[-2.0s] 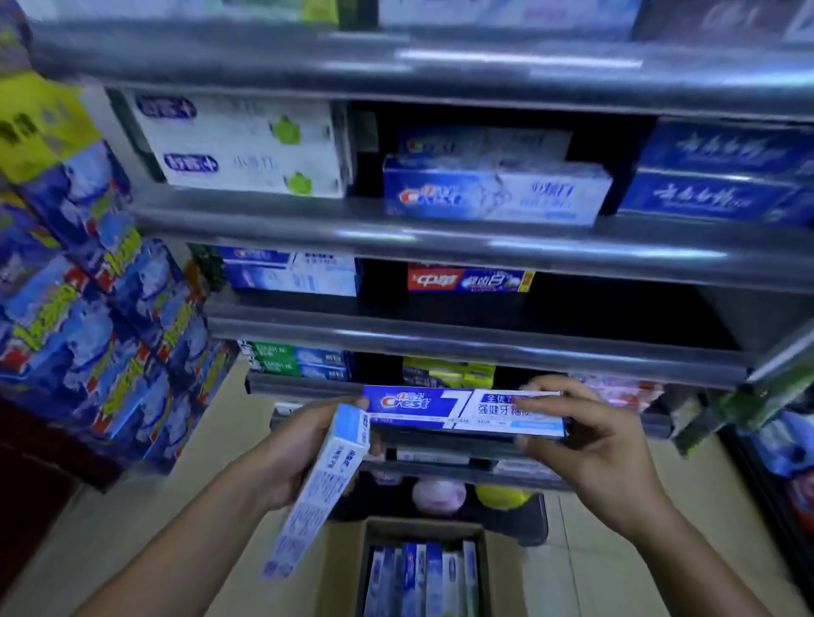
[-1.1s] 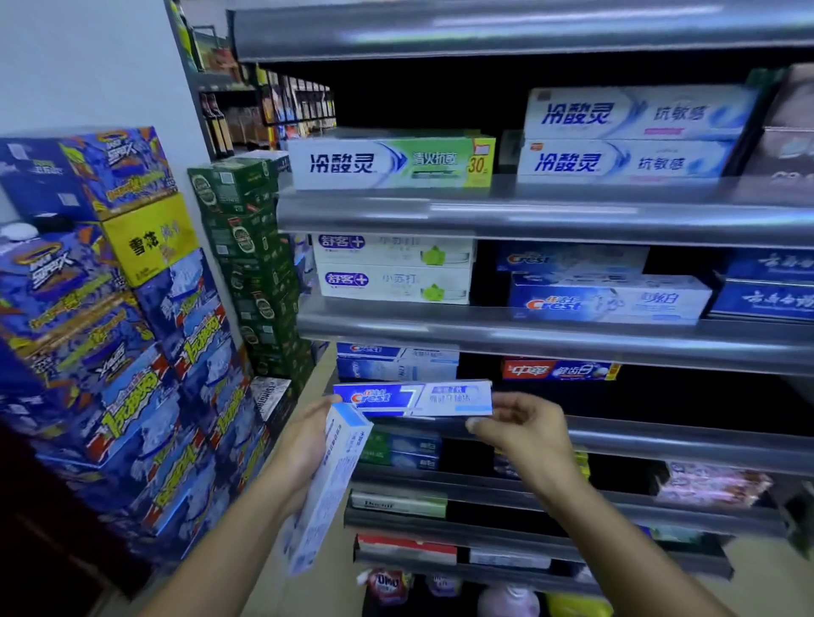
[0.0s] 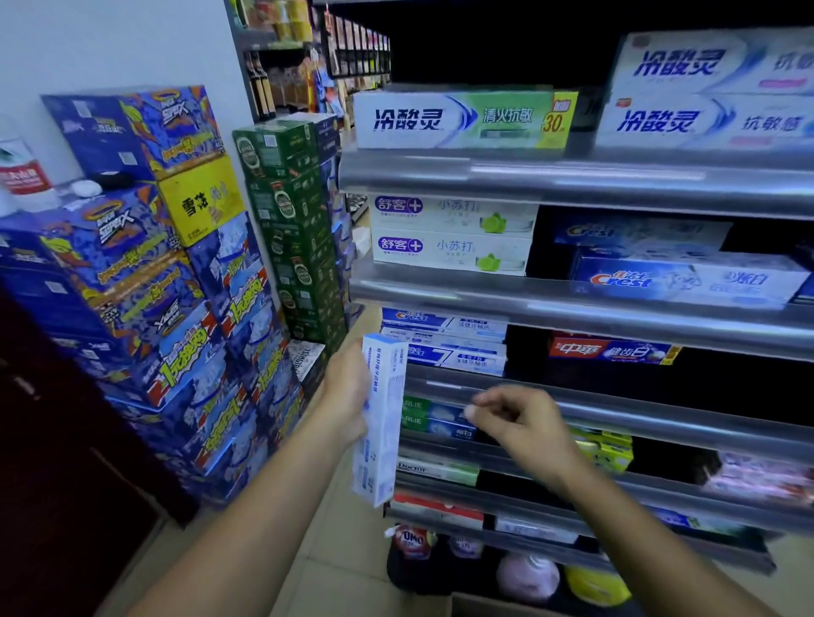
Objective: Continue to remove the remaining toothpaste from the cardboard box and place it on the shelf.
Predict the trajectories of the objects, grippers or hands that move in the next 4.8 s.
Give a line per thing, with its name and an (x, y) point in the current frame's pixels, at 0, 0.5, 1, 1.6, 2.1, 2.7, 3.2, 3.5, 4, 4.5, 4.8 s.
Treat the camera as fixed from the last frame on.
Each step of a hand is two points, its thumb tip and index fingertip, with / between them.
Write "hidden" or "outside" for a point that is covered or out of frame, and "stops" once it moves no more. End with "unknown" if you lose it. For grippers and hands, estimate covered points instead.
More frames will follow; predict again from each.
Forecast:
white and blue Lengsuanling toothpaste box: (380, 420) (540, 391) (653, 366) (769, 242) (734, 111) (722, 130) hidden hidden hidden hidden hidden
left hand: (376, 348)/(384, 364) (467, 308)/(501, 338) (648, 361)/(608, 342) (759, 216)/(652, 196) (703, 68)/(619, 72) (674, 85)/(626, 50) (637, 493)/(635, 469) outside outside outside outside
right hand: (464, 412)/(472, 408) (598, 464)/(579, 425) (759, 402)/(789, 339) outside outside outside (756, 474)/(751, 459) outside outside outside outside

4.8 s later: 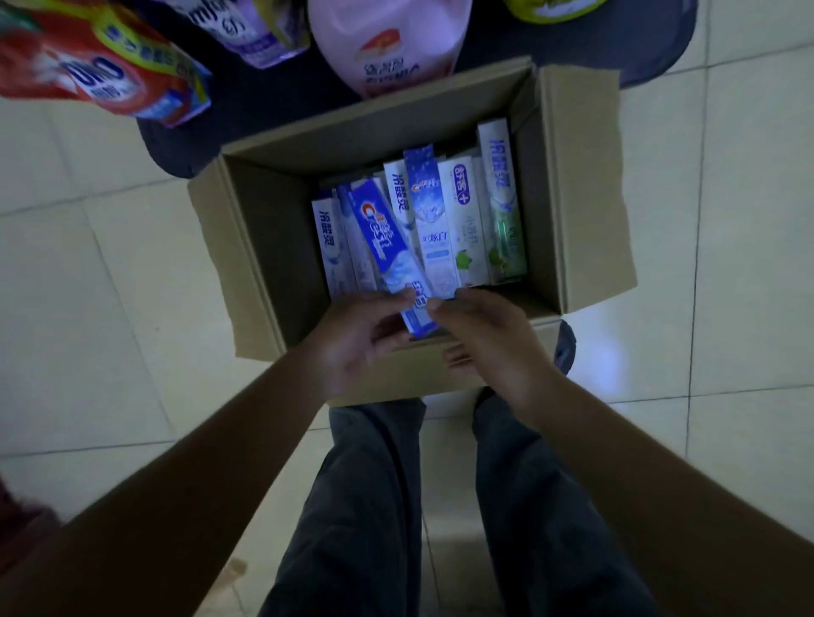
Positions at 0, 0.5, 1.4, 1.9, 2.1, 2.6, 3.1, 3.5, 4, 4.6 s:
blue Crest salt white toothpaste box: (393, 257) (509, 217) (509, 210) hidden hidden hidden hidden hidden hidden hidden
blue Crest 3D White toothpaste box: (432, 219) (431, 220) (382, 237) hidden hidden hidden hidden hidden hidden hidden
left hand: (416, 299)/(419, 300) (435, 276)/(397, 277) (379, 276)/(360, 279) unknown
right hand: (428, 303)/(438, 302) (512, 272)/(520, 275) (560, 261)/(559, 254) unknown

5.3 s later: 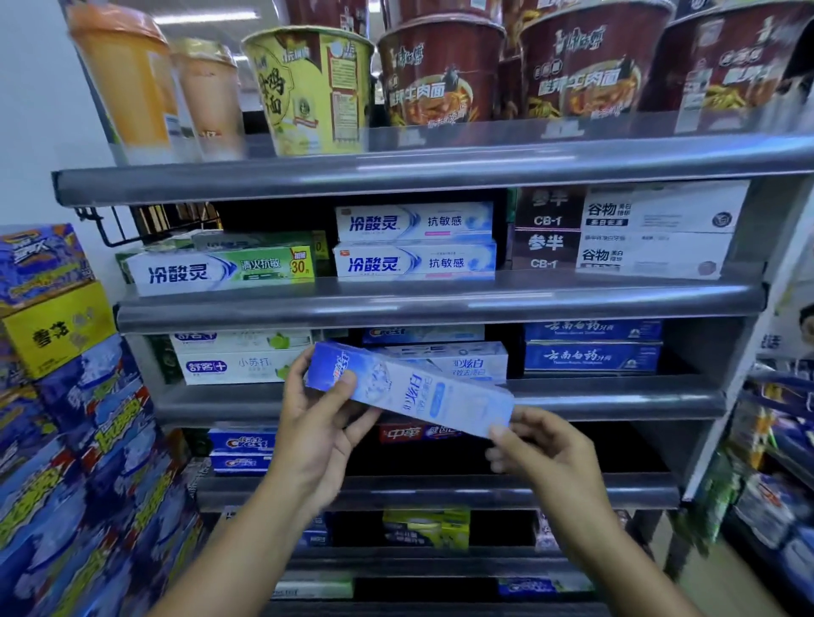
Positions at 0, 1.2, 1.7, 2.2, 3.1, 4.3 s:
blue Crest 3D White toothpaste box: (410, 389) (421, 338) stops
left hand: (354, 381)/(330, 346) (367, 339)/(348, 343) (353, 355)/(341, 342) outside outside outside
right hand: (492, 435)/(497, 412) (488, 340)/(496, 353) (475, 348)/(487, 344) outside outside outside

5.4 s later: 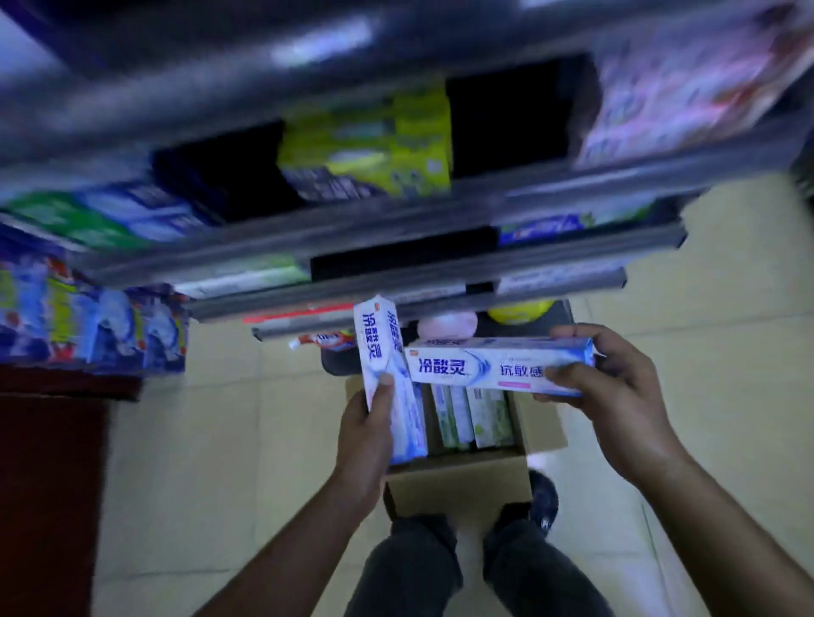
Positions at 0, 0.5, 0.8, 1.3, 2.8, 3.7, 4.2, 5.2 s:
white and blue Lengsuanling toothpaste box: (389, 379) (64, 355) hidden hidden hidden hidden hidden hidden
left hand: (390, 378)/(402, 382) (78, 446)/(95, 323) unknown

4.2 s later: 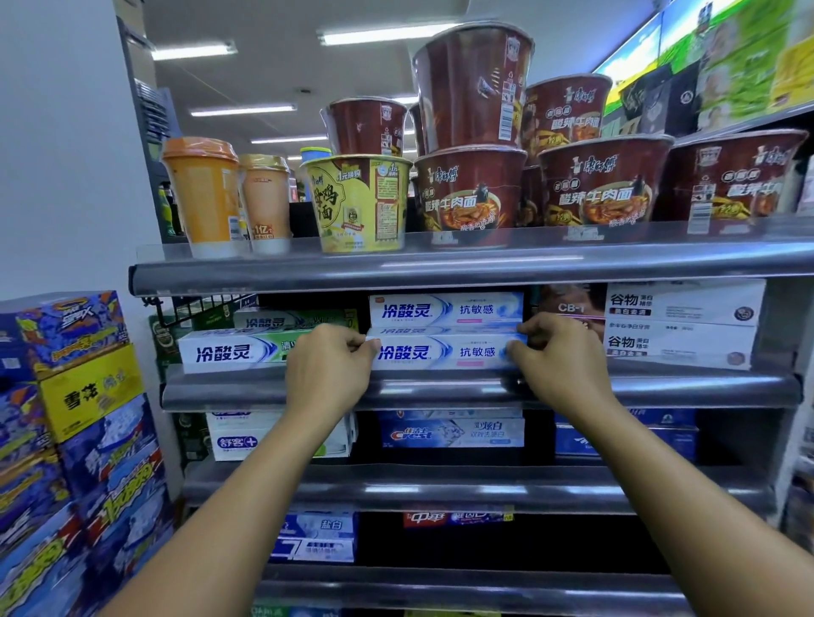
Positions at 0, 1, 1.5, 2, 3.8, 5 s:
white and blue Lengsuanling toothpaste box: hidden outside outside outside hidden (501, 562)
left hand: (377, 334)/(371, 346) outside outside outside unknown
right hand: (509, 342)/(513, 333) outside outside outside unknown

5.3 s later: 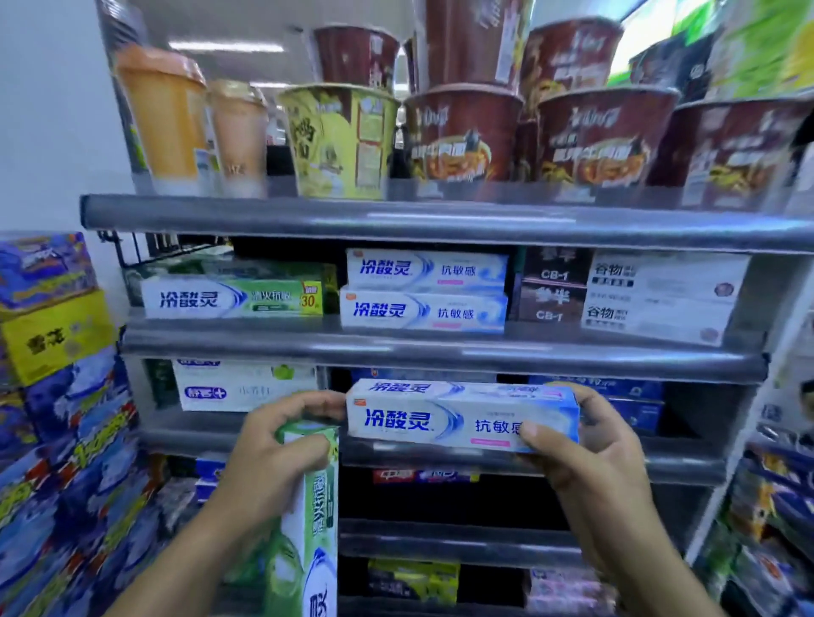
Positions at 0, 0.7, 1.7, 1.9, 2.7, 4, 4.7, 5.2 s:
white and blue Lengsuanling toothpaste box: (463, 415) (442, 264) (432, 270) stops
green and white Lengsuanling toothpaste box: (305, 528) (323, 417) (280, 356) (252, 383) (156, 341) (216, 260) (225, 255) (198, 254)
left hand: (323, 456)/(351, 405) (347, 306)/(368, 253) (233, 260)/(225, 252) (204, 273)/(222, 249) (98, 354)/(162, 355) (163, 270)/(149, 256) (171, 257)/(163, 267) (116, 352)/(110, 339)
right hand: (525, 432)/(535, 398) (491, 272)/(526, 249) (329, 415)/(338, 370) (265, 445)/(269, 400) (262, 351)/(305, 280) (276, 264)/(299, 282) (316, 278)/(312, 289) (297, 351)/(304, 345)

